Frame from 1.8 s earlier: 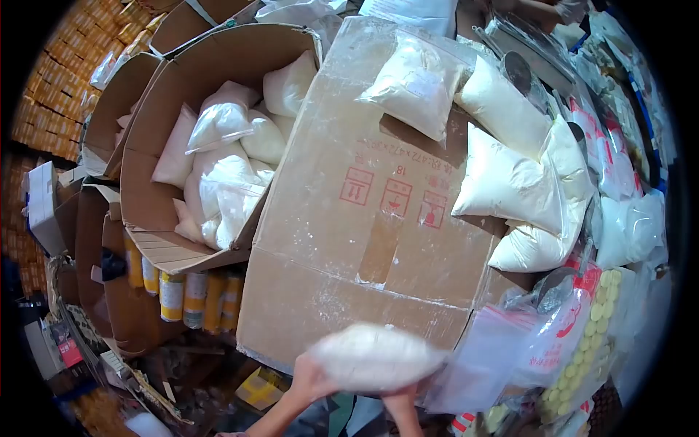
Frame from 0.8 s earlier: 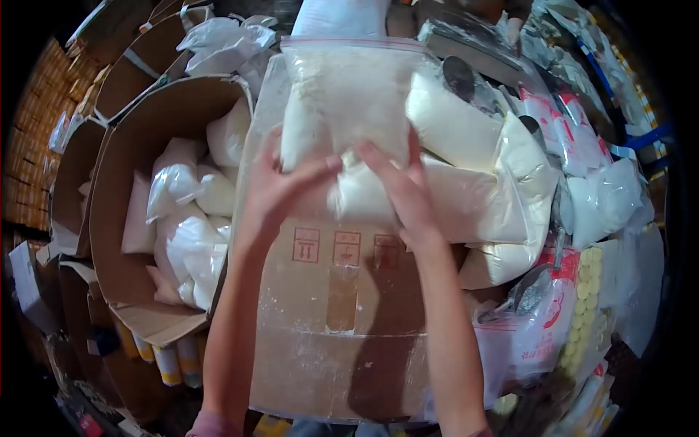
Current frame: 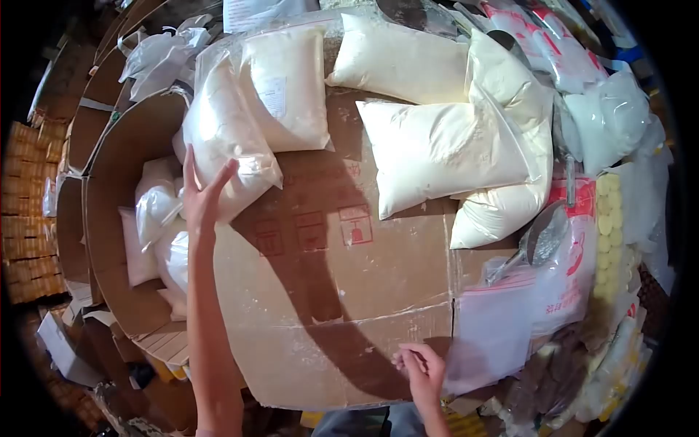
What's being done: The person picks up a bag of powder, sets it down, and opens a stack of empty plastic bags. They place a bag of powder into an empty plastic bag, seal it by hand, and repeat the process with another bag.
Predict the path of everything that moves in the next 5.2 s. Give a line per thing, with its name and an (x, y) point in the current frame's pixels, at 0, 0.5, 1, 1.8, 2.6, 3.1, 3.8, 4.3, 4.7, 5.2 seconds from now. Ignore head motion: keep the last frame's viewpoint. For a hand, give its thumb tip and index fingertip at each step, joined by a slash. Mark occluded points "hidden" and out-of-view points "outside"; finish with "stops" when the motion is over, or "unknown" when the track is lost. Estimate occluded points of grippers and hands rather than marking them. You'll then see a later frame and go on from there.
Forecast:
clear zip bag with red seal: (489, 336) (489, 336) (489, 336) (494, 334) (481, 348) (447, 350) (431, 349) (425, 354) (429, 352) (429, 362)
left hand: (231, 163)/(197, 145) (205, 276)/(218, 286) (489, 312)/(501, 297) (489, 307)/(491, 303) (466, 393)/(464, 382) (432, 395)/(428, 388) (405, 399)/(404, 391) (405, 401)/(400, 398) (402, 404)/(399, 396) (400, 404)/(402, 391)
right hand: (406, 353)/(401, 346) (423, 373)/(418, 368) (528, 320)/(540, 307) (525, 300)/(539, 284) (472, 379)/(460, 375) (438, 384)/(420, 379) (412, 389)/(398, 382) (401, 398)/(396, 384) (404, 394)/(407, 393) (403, 394)/(408, 394)

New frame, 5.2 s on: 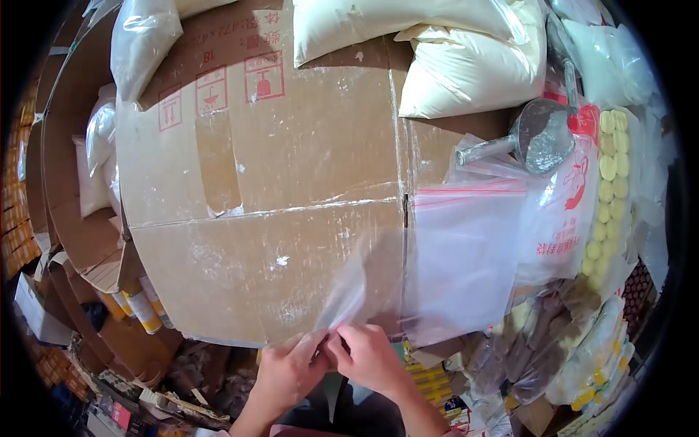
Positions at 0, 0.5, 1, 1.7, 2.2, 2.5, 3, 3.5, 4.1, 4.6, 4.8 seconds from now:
clear zip bag with red seal: (377, 295) (390, 286) (380, 295) (338, 318) (335, 329) (366, 324) (352, 320) (360, 365) (415, 433) (444, 410) (429, 411)
left hand: (325, 352)/(327, 331) (338, 340)/(341, 324) (327, 359)/(333, 345) (278, 321)/(277, 312) (267, 336)/(271, 333) (313, 364)/(319, 346) (307, 293)/(315, 299) (328, 403)/(342, 400) outside (374, 436)/(405, 421) (387, 410)/(411, 413)
right hand: (328, 337)/(336, 337) (345, 334)/(354, 341) (338, 357)/(349, 359) (362, 346)/(375, 355) (375, 361)/(385, 370) (361, 364)/(370, 372) (355, 372)/(368, 385) (366, 403)/(389, 337) (404, 421)/(421, 394) (487, 379)/(480, 376) (455, 385)/(466, 378)

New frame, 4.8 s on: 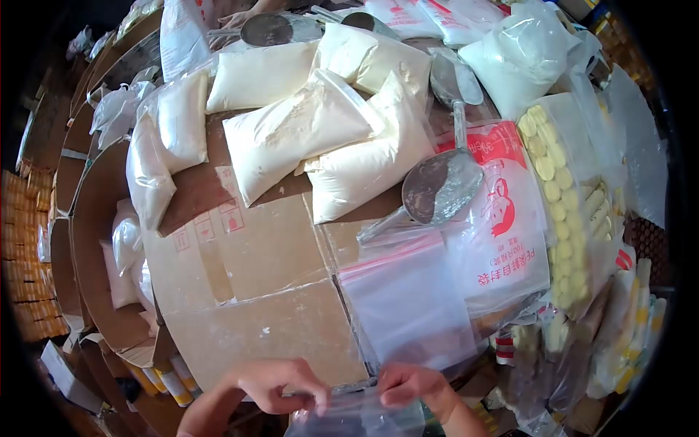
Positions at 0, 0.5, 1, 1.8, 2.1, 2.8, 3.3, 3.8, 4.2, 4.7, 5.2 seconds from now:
clear zip bag with red seal: (355, 417) (346, 410) (356, 424) (302, 434) (324, 409) (308, 382) (281, 384) (270, 385) (270, 385) outside (243, 433)
bag of cream-white powder: (295, 131) (288, 134) (283, 133) (278, 297) (278, 297) (278, 297) (278, 297) (277, 293) (271, 297) (229, 383) (242, 382)
left hand: (310, 406)/(325, 409) (380, 132)/(360, 133) (335, 170)/(321, 177) outside (290, 413)/(292, 411) (284, 389)/(282, 385) (251, 372)/(256, 374) (242, 356)/(248, 362) (249, 365)/(253, 367) (216, 433)/(215, 436) (220, 410)/(221, 418)
right hand: (380, 400)/(405, 399) (355, 420)/(362, 427) (374, 426)/outside outside/(316, 433) (357, 378)/(362, 371) (343, 349)/(338, 347) (324, 366)/(323, 363) (316, 360)/(320, 359) (311, 355)/(318, 357) outside/(297, 436) (286, 421)/(297, 422)

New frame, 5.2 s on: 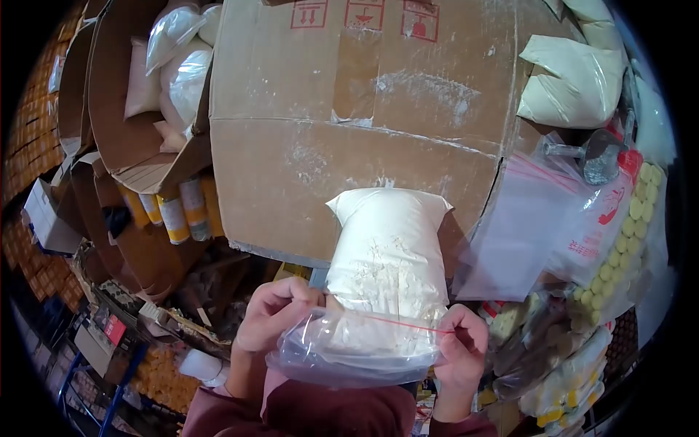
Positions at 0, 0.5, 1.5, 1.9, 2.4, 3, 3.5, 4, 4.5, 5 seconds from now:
clear zip bag with red seal: (352, 352) (345, 348) (369, 310) (389, 305) (374, 325) (327, 298) (404, 297) (399, 317) (380, 319) (359, 316)
bag of cream-white powder: (388, 268) (381, 251) (401, 216) (404, 227) (392, 231) (369, 214) (406, 216) (396, 232) (386, 238) (379, 234)
left hand: (307, 304)/(303, 317) (284, 333)/(296, 334) (337, 251)/(338, 263) (339, 211)/(342, 231) (338, 306)/(344, 308) (349, 252)/(348, 253) (347, 252)/(339, 252) (358, 244)/(355, 254) (326, 264)/(338, 285) (331, 247)/(344, 262)
right hand: (442, 340)/(440, 338) (443, 303)/(433, 308) (462, 245)/(458, 253) (468, 212)/(463, 232) (458, 206)/(445, 229) (445, 254)/(443, 255) (479, 220)/(481, 229) (441, 250)/(439, 257) (451, 221)/(434, 240) (429, 269)/(431, 270)

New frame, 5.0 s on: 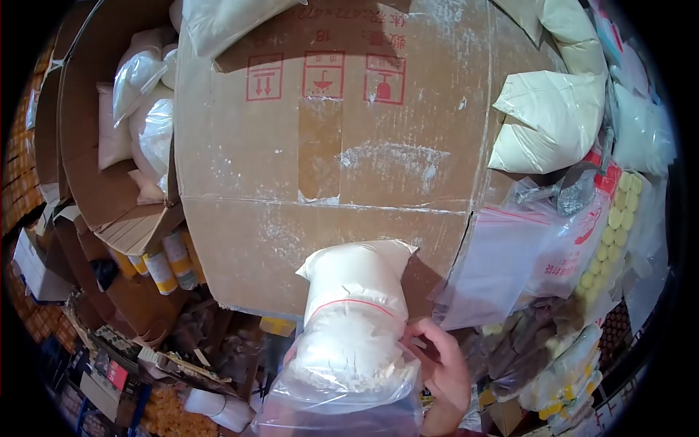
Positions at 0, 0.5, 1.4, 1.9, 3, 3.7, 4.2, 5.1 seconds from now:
clear zip bag with red seal: (344, 380) (335, 367) (339, 363) (360, 361) (343, 380) (356, 356) (327, 342) (347, 374)
bag of cream-white powder: (353, 317) (349, 307) (350, 308) (358, 312) (354, 312) (360, 303) (336, 386) (350, 403)
left hand: (313, 321)/(326, 332) (308, 310)/(317, 317) (312, 317)/(311, 313) (334, 293)/(331, 300) (309, 318)/(315, 324) (289, 352)/(307, 335) (264, 416)/(284, 402) (265, 374)/(286, 374)
right hand: (400, 340)/(402, 339) (388, 316)/(389, 318) (387, 314)/(403, 318) (394, 287)/(398, 288) (412, 308)/(390, 302) (409, 295)/(384, 287) (412, 377)/(389, 376) (431, 417)/(433, 409)

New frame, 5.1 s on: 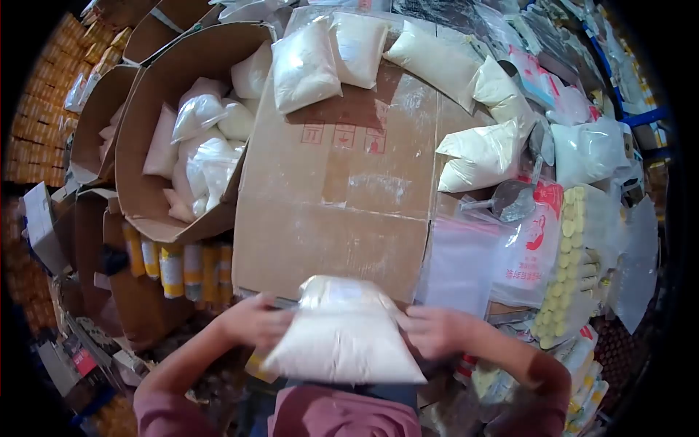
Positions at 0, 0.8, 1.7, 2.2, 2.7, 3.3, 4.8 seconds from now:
clear zip bag with red seal: (344, 303) (355, 345) (350, 345) (343, 350) (353, 361) (358, 348) (349, 320)
bag of cream-white powder: (344, 336) (355, 342) (350, 342) (343, 350) (353, 361) (358, 348) (349, 319)
left hand: (273, 319)/(293, 317) (286, 359)/(305, 349) (323, 371)/(329, 364) (294, 344)/(295, 339) (301, 358)/(310, 351) (321, 331)/(317, 308) (318, 343)/(336, 301)
right hand: (415, 346)/(415, 338) (415, 361)/(406, 352) (386, 361)/(389, 361) (390, 374)/(389, 372) (402, 367)/(395, 364) (410, 355)/(405, 351) (409, 344)/(413, 338)

